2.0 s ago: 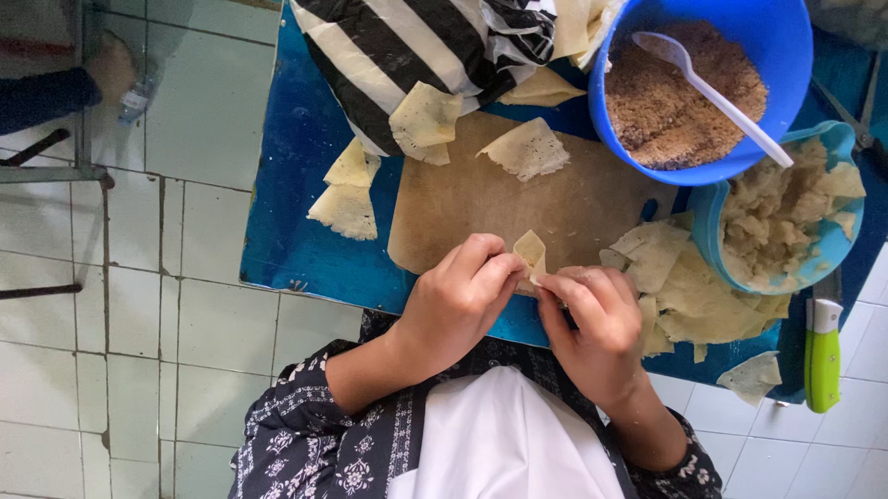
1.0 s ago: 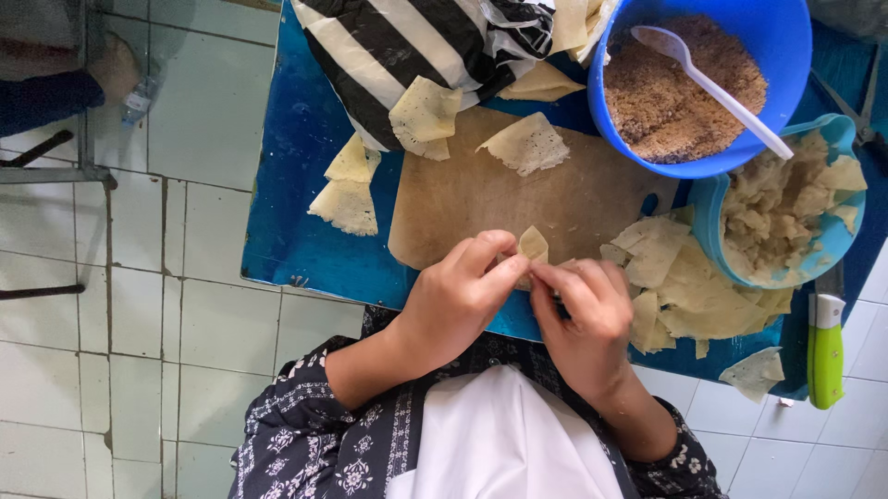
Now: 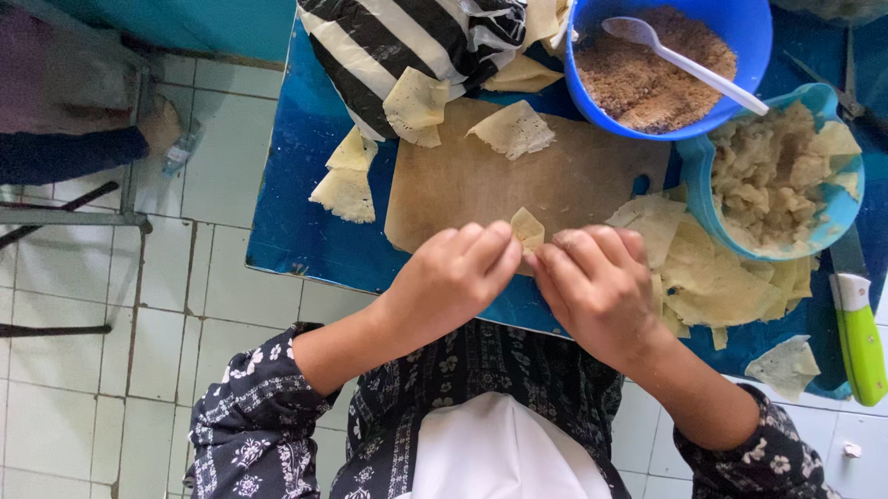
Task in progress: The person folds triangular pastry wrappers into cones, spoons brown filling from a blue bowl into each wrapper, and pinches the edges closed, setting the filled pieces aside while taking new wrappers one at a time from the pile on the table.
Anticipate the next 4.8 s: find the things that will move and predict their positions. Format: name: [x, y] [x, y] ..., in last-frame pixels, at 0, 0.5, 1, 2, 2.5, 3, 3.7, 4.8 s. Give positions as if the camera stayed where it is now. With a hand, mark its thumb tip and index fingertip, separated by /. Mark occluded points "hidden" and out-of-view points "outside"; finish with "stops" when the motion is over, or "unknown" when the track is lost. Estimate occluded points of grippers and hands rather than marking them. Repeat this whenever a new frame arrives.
pastry wrapper with filling: [526, 237] [518, 229] [522, 223] [525, 213] [538, 159] hidden hidden hidden
triangular pastry wrapper: [512, 130] [512, 130] [512, 130] [512, 130] [512, 130] [512, 130] [516, 221] [482, 272]
left hand: [493, 268]/[508, 241] [494, 241]/[494, 223] [516, 232]/[504, 227] [507, 239]/[514, 188] [475, 201]/[461, 139] [459, 182]/[455, 130] [489, 193]/[502, 178] [468, 271]/[480, 249]
right hand: [536, 260]/[543, 251] [529, 260]/[530, 240] [535, 245]/[534, 232] [548, 231]/[538, 196] [578, 165]/[579, 151] outside [540, 216]/[527, 222] [536, 283]/[527, 258]

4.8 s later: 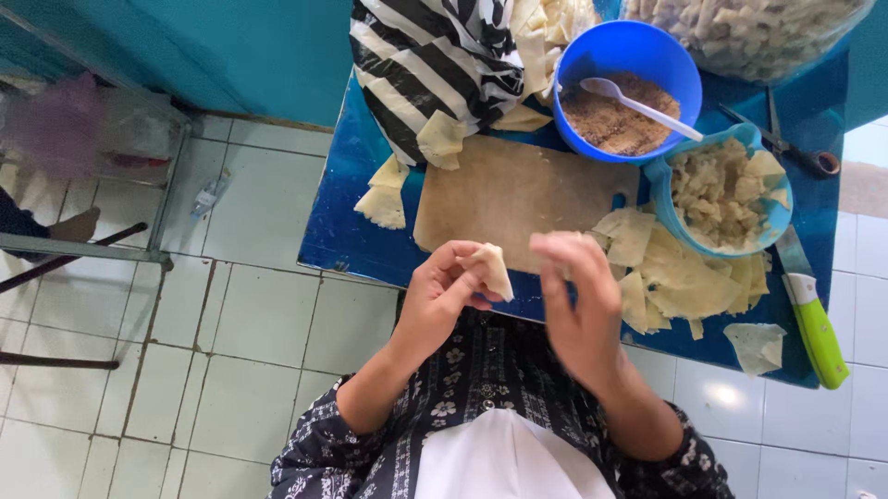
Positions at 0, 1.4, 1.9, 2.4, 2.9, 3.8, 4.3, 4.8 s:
triangular pastry wrapper: [493, 270] [495, 182] [506, 178] stops
triangular pastry wrapper: [441, 137] [455, 135] [505, 199] [518, 233] [496, 203] [514, 183] [507, 197] [507, 197]
left hand: [482, 268]/[491, 251] [450, 127]/[442, 121] [507, 211]/[505, 177] [516, 252]/[523, 224] [497, 214]/[504, 203] [497, 187]/[491, 169] [492, 195]/[479, 191] [468, 192]/[470, 183]
right hand: [538, 265]/[531, 244] [525, 167]/[523, 151] [533, 196]/[534, 182] [537, 193]/[537, 195] [624, 229]/[641, 218] [524, 197]/[562, 133] [581, 222]/[630, 171] [694, 261]/[702, 251]

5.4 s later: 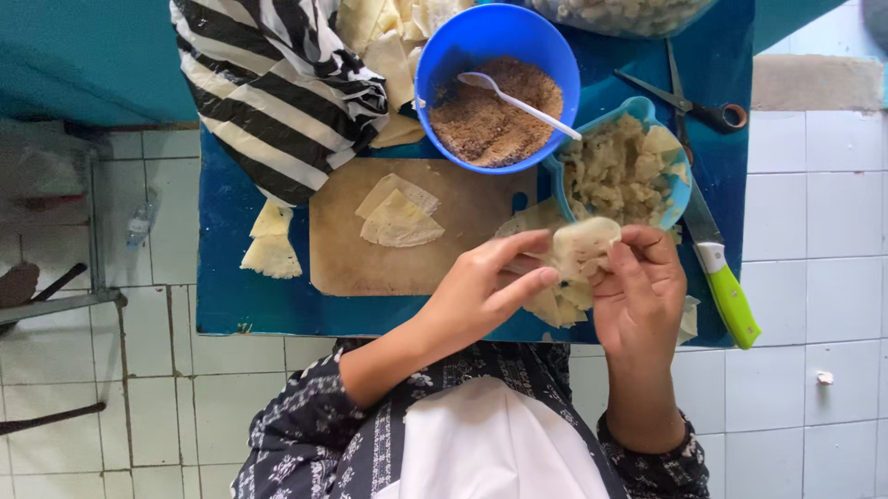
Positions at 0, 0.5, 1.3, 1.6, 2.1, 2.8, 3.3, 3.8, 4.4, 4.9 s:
triangular pastry wrapper: [402, 193] [402, 193] [402, 193] [411, 192] [346, 199] stops
triangular pastry wrapper: [401, 220] [401, 220] [401, 220] [407, 221] [345, 225] [327, 221] stops
triangular pastry wrapper: [584, 249] [495, 295] [484, 249] [484, 249] [484, 249] [484, 249] [476, 241] [434, 252] [455, 253] [447, 235]
left hand: [538, 274]/[541, 243] [470, 307]/[479, 288] [332, 224]/[316, 209] [386, 211]/[363, 204] [320, 211]/[315, 206] [443, 255]/[428, 231] [456, 244]/[450, 225] [427, 242]/[425, 218] [446, 256]/[451, 231] [414, 240]/[417, 226]
right hand: [620, 249]/[620, 233] [509, 297]/[503, 270] [508, 227]/[497, 193] [568, 350]/[623, 296] [619, 408]/[619, 412] [589, 317]/[598, 303] [582, 280]/[592, 258] [462, 267]/[455, 247] [471, 251]/[467, 238] [526, 231]/[530, 211]

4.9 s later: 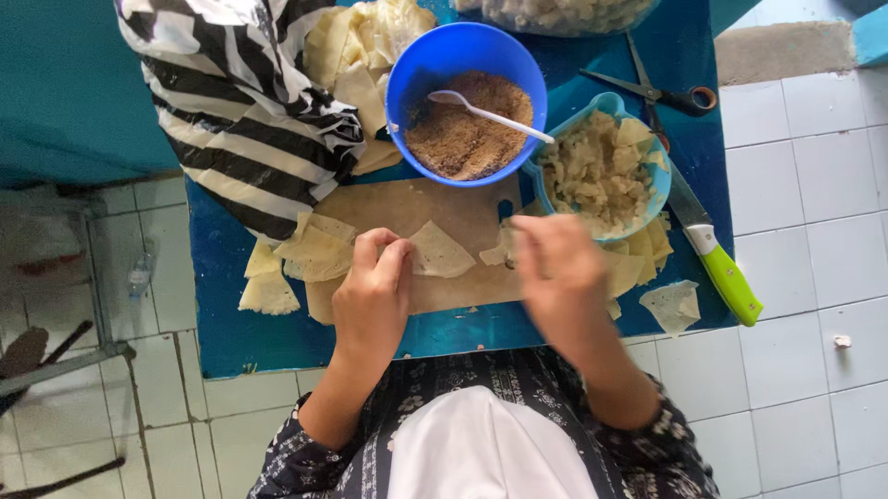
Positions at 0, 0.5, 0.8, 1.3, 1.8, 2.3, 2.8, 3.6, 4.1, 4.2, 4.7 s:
small pastry wrapper scrap: hidden hidden hidden hidden [549, 272] [473, 316] [528, 313] [447, 284] [436, 263] stops
left hand: [406, 260]/[407, 246] [464, 273]/[457, 237] [468, 266]/[471, 232] [484, 288]/[488, 268] [543, 301]/[542, 278] [469, 331]/[469, 320] [484, 318]/[482, 305] [450, 297]/[446, 285] [416, 263]/[405, 253] [416, 267]/[407, 254] [411, 287]/[409, 257]
right hand: [513, 238]/[514, 218] [539, 252]/[539, 245] [564, 256]/[559, 253] [568, 302]/[560, 281] [572, 270]/[558, 269] [491, 317]/[483, 295] [565, 320]/[569, 316] [468, 289]/[459, 276] [463, 266]/[460, 256] [518, 256]/[512, 229] [562, 260]/[536, 240]

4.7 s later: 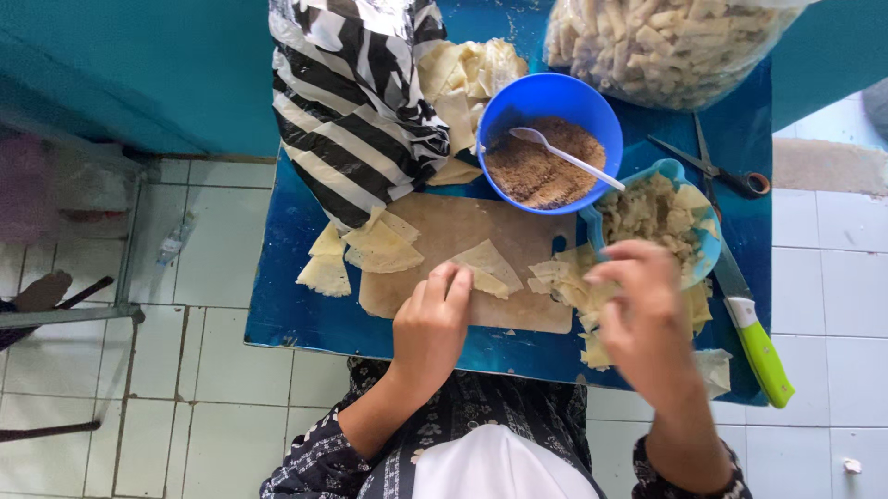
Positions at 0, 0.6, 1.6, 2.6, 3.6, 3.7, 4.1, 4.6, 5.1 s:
white plastic spoon: [566, 157] [566, 157] [539, 138] [594, 161] [536, 281] [576, 235] [567, 168] stops
left hand: [458, 297]/[465, 268] [463, 297]/[465, 277] [470, 278]/[453, 258] [471, 277]/[454, 254] [466, 279]/[450, 267] [465, 277]/[452, 267] [463, 274]/[457, 270] [458, 269]/[453, 265] [473, 281]/[473, 277]
right hand: [609, 300]/[589, 276] [522, 278]/[490, 238] [535, 127]/[533, 131] [655, 140]/[637, 150] [554, 322]/[548, 318] [574, 262]/[575, 256] [550, 250]/[565, 244] [505, 315]/[491, 285] [500, 291]/[509, 279]

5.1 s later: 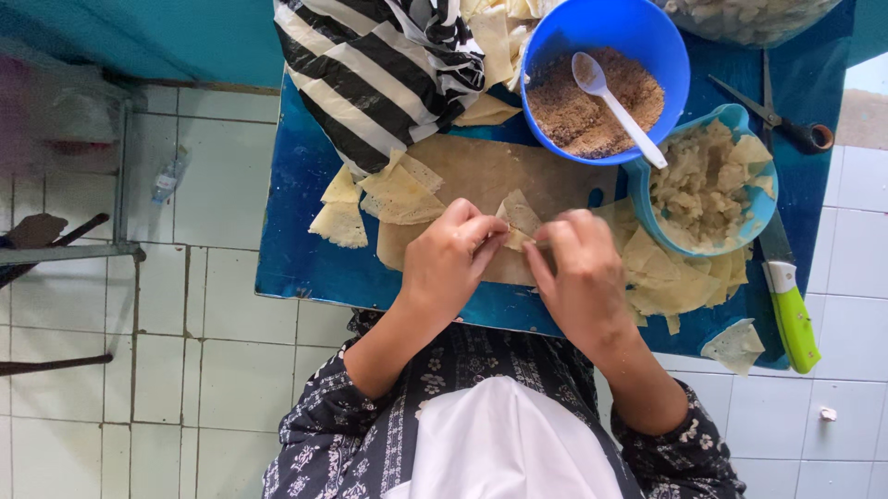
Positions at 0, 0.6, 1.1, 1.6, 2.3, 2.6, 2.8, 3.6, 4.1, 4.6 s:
triangular pastry wrapper: [516, 220] [511, 218] [513, 215] [520, 216] [510, 230] [512, 237] [506, 235] [491, 209] outside hidden
left hand: [502, 235]/[502, 231] [490, 250]/[499, 233] [487, 246]/[502, 223] [493, 229]/[499, 217] [493, 240]/[486, 232] [489, 243]/[498, 233] [487, 257]/[493, 238] [450, 205]/[440, 156] [464, 208]/[442, 160] [463, 211]/[453, 166]
right hand: [530, 247]/[541, 235] [537, 232]/[535, 221] [520, 252]/[515, 230] [518, 236]/[521, 228] [514, 247]/[517, 240] [522, 238]/[523, 230] [517, 255]/[514, 240] [503, 223]/[498, 198] outside [877, 20]/outside

